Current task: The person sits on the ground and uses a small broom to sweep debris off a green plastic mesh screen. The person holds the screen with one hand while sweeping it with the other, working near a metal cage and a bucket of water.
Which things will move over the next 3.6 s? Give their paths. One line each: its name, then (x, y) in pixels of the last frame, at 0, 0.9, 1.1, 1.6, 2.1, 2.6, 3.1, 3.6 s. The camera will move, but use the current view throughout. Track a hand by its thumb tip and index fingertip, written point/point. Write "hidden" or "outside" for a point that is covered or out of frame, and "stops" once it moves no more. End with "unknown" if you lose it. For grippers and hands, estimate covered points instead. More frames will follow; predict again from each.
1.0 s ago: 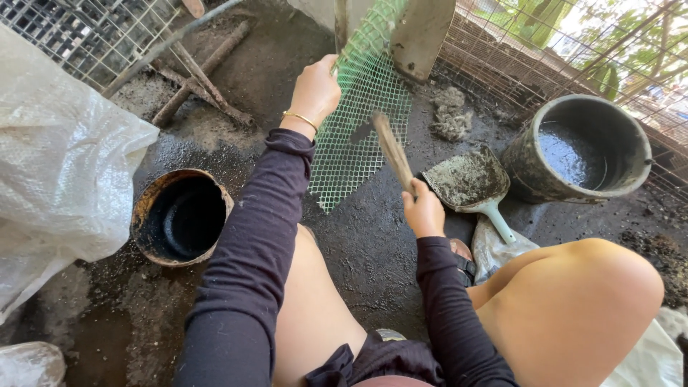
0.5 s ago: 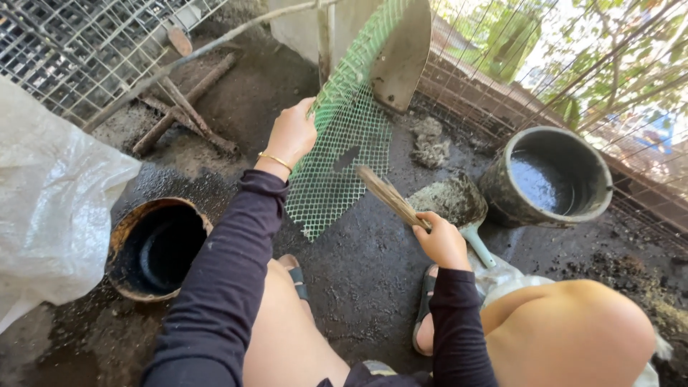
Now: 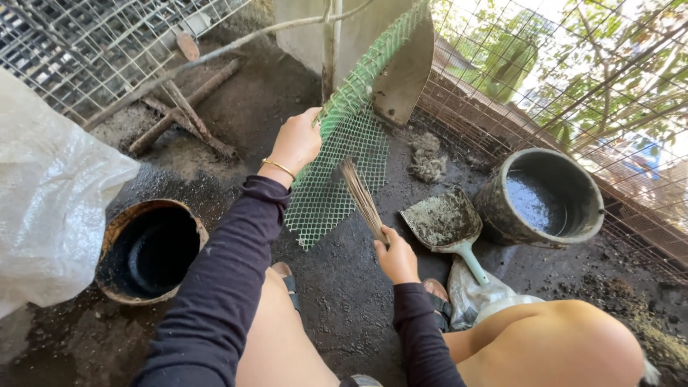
small stick broom: (364, 202) (363, 212) (384, 199) (414, 162) (396, 166) (390, 189) (398, 188) (380, 208)
right hand: (375, 243)/(382, 228) (383, 245)/(384, 233) (408, 235)/(410, 223) (424, 224)/(433, 207) (401, 226)/(404, 222) (395, 237)/(405, 237) (412, 230)/(422, 228) (396, 245)/(404, 243)

